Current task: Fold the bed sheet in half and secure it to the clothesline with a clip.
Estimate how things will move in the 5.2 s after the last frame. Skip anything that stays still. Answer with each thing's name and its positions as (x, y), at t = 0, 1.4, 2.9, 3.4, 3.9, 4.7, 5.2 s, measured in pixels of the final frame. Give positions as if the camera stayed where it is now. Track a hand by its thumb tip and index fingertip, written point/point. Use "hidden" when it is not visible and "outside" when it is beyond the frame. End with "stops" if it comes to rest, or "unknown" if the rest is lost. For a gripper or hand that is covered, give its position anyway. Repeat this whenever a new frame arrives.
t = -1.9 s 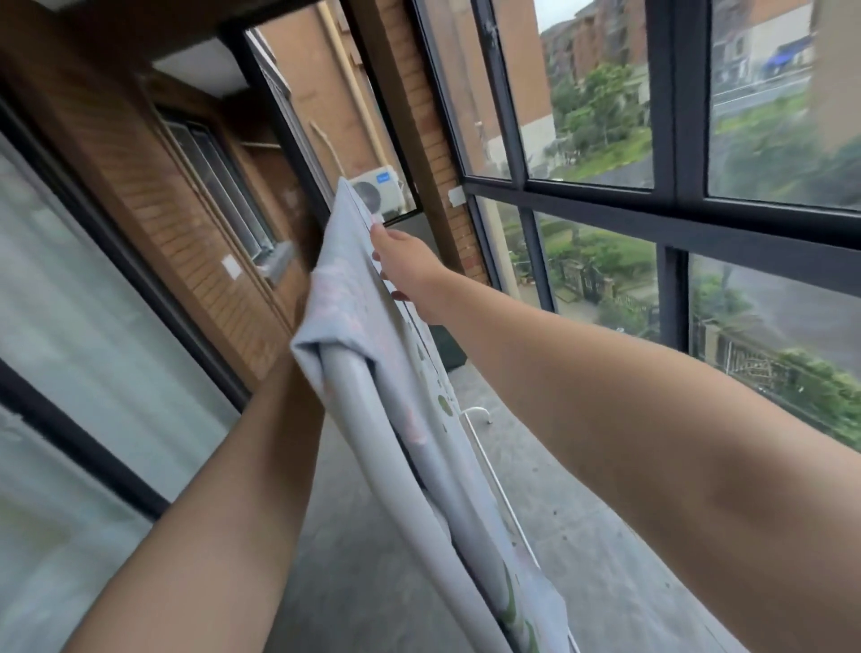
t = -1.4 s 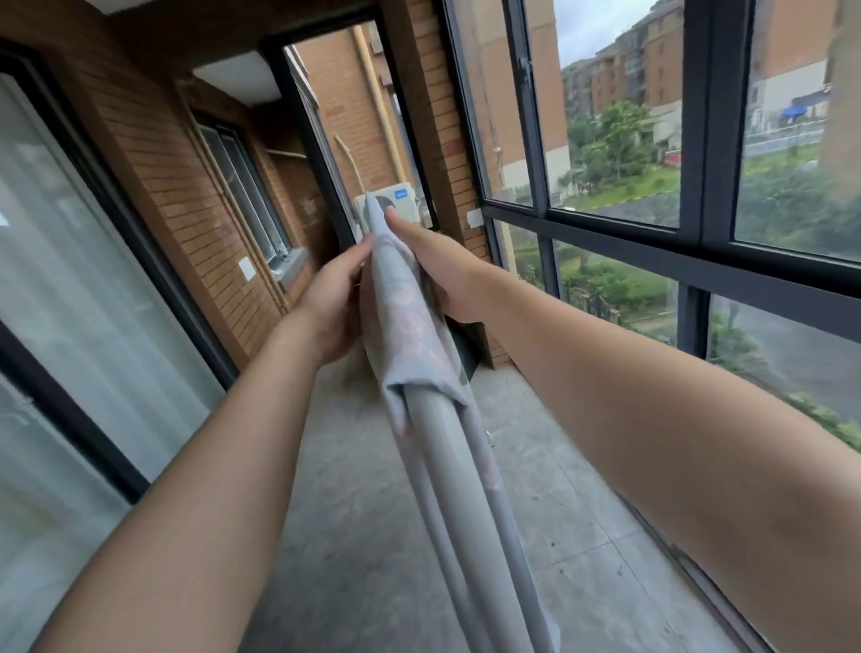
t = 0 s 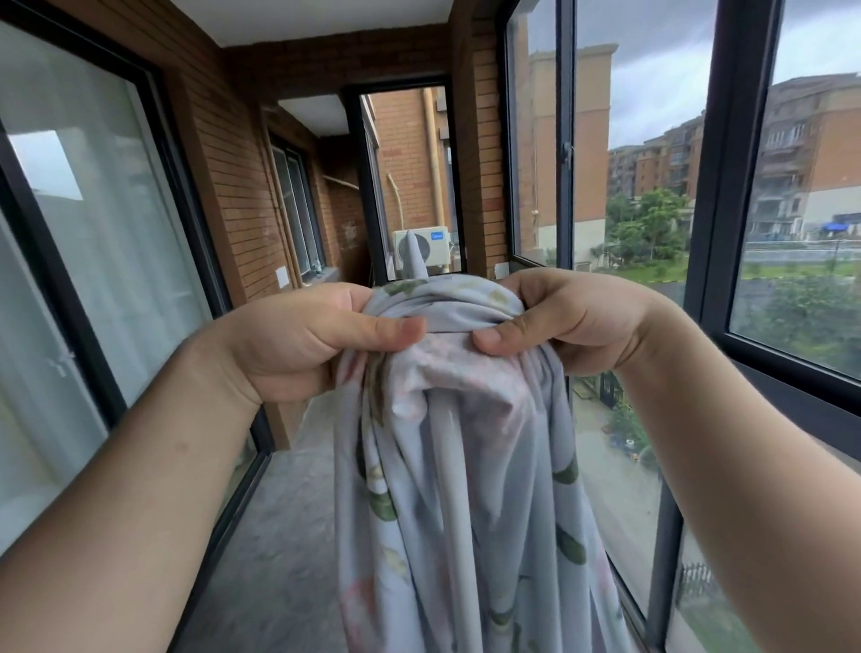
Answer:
floral bed sheet: (471, 444) (429, 402) (423, 361) (431, 380) (433, 381) (441, 374) (428, 368)
left hand: (425, 333)/(457, 345) (400, 277)/(422, 292) (395, 365)/(395, 381) (420, 427)/(392, 410) (343, 407)/(353, 415) (389, 383)/(401, 365) (404, 379)/(421, 335)
right hand: (479, 354)/(443, 363) (436, 263)/(431, 292) (453, 344)/(471, 362) (470, 430)/(475, 413) (537, 406)/(534, 421) (496, 383)/(484, 374) (474, 357)/(450, 352)

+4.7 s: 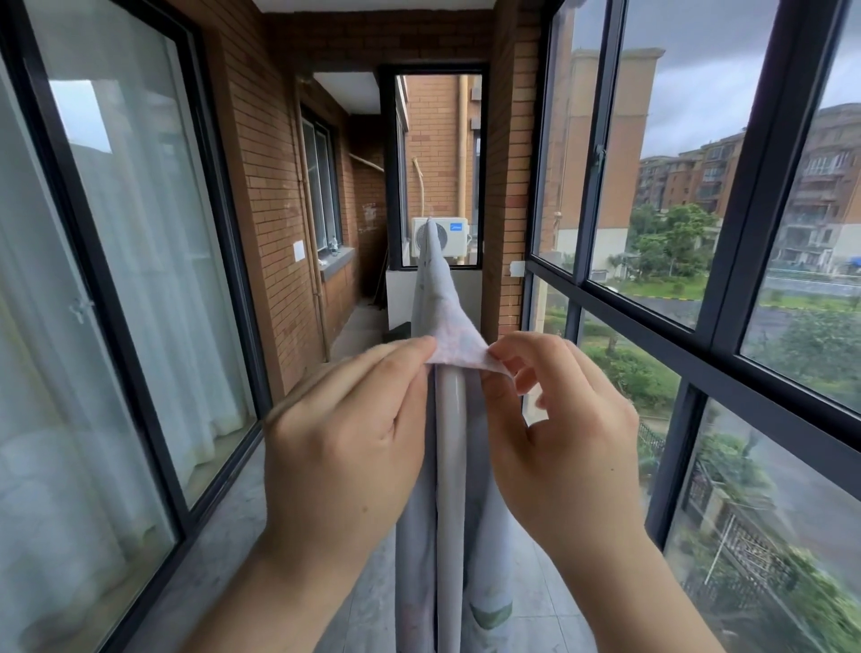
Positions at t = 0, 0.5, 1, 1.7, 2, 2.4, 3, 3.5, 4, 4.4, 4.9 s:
floral bed sheet: (455, 353) (443, 346) (454, 354) (415, 269) stops
left hand: (404, 356)/(417, 341) (417, 355)/(439, 314) (394, 378)/(427, 321) (338, 354)/(362, 322) (250, 358)/(276, 345) (183, 423)/(197, 407) (113, 366)/(126, 359) (176, 335)/(184, 331) (249, 298)/(254, 296) (306, 284)/(308, 283) (372, 285)/(375, 285)
right hand: (505, 369)/(495, 359) (488, 341)/(465, 334) (515, 353)/(508, 358) (371, 384)/(370, 383) (291, 422)/(287, 410) (245, 425)/(252, 448) (154, 350)/(153, 378) (200, 325)/(200, 340) (273, 286)/(269, 295) (318, 277)/(315, 282) (379, 284)/(380, 291)

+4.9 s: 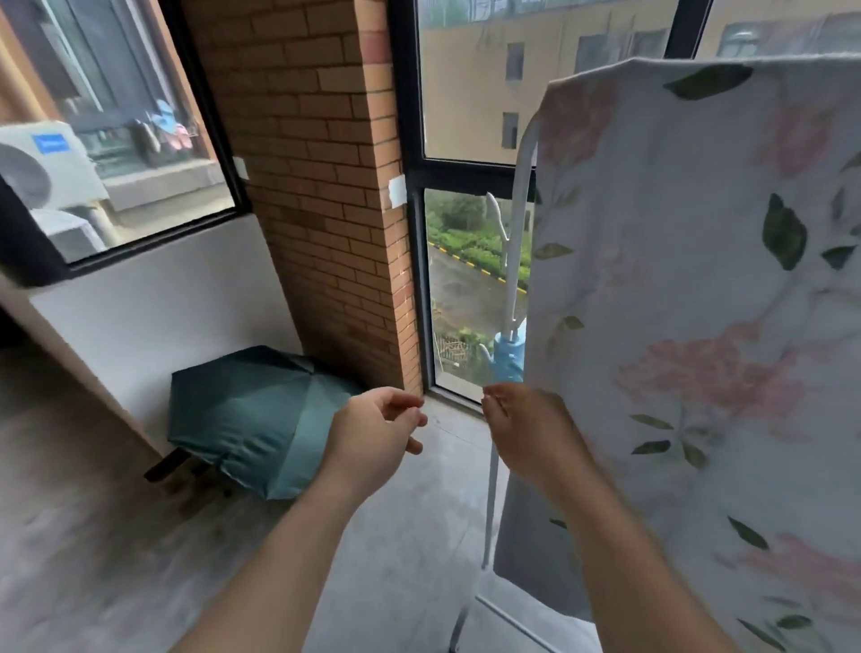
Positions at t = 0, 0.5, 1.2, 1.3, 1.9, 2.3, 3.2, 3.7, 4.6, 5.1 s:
large light blue clip: (511, 364) (511, 364) (511, 364) (501, 367) (500, 376) (502, 385) (498, 394) (521, 352) (688, 145) (674, 61)
large light blue clip: (509, 342) (509, 342) (509, 342) (509, 342) (494, 332) (485, 324) (489, 329) (493, 342) (468, 296) (468, 296)
left hand: (412, 405)/(419, 398) (454, 317)/(466, 315) (506, 309)/(508, 317) (501, 309)/(504, 313) (488, 289)/(504, 308) (479, 280)/(494, 306) (488, 287)/(501, 312) (500, 310)/(510, 316) (593, 44)/(605, 43) (580, 60)/(588, 67)
right hand: (489, 392)/(483, 408) (486, 342)/(494, 347) (480, 358)/(512, 341) (471, 353)/(512, 337) (467, 357)/(511, 363) (460, 370)/(518, 374) (460, 383)/(481, 393) (489, 328)/(529, 330) (648, 115)/(722, 87) outside

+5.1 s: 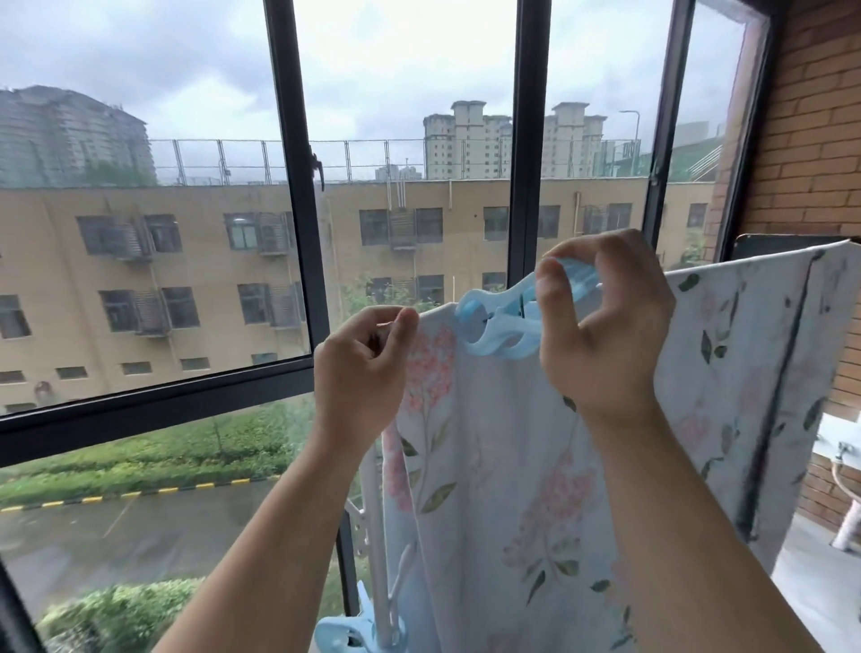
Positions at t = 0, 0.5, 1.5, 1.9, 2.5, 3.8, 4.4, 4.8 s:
large light blue clip: (518, 312) (494, 281) (490, 268) (490, 268) (490, 268) (490, 268) (490, 268) hidden
large light blue clip: (352, 630) (352, 630) (352, 630) (352, 630) (322, 629) outside hidden outside
left hand: (408, 311)/(415, 315) (381, 319)/(401, 323) (330, 335)/(368, 359) (281, 496)/(314, 523) (331, 554)/(351, 592) (348, 615)/outside unknown
right hand: (557, 258)/(558, 266) (502, 212)/(526, 231) (406, 292)/(418, 299) (352, 565)/(391, 595) (361, 582)/(374, 556) outside unknown

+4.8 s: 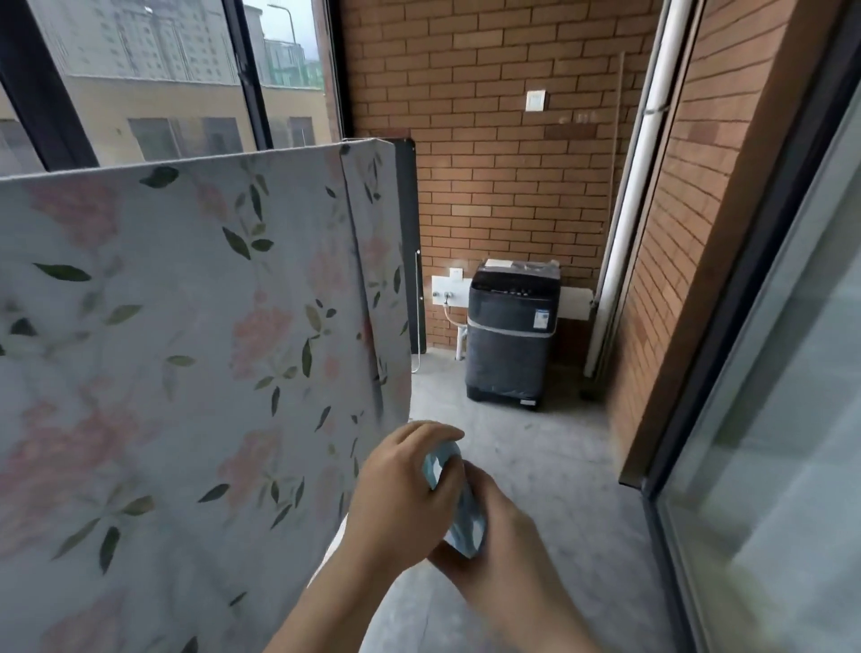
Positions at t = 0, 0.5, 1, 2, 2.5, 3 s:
large light blue clip: (457, 498) (490, 280) (455, 213) (406, 125) stops
left hand: (454, 455)/(467, 434) (467, 280)/(473, 276) (446, 225)/(444, 214) (387, 148)/(368, 135) (365, 137)/(359, 142) (368, 136)/(360, 142)
right hand: (408, 540)/(438, 457) (480, 296)/(505, 286) (450, 231)/(459, 224) (415, 113)/(409, 122) (364, 88)/(374, 103) (351, 103)/(363, 119)

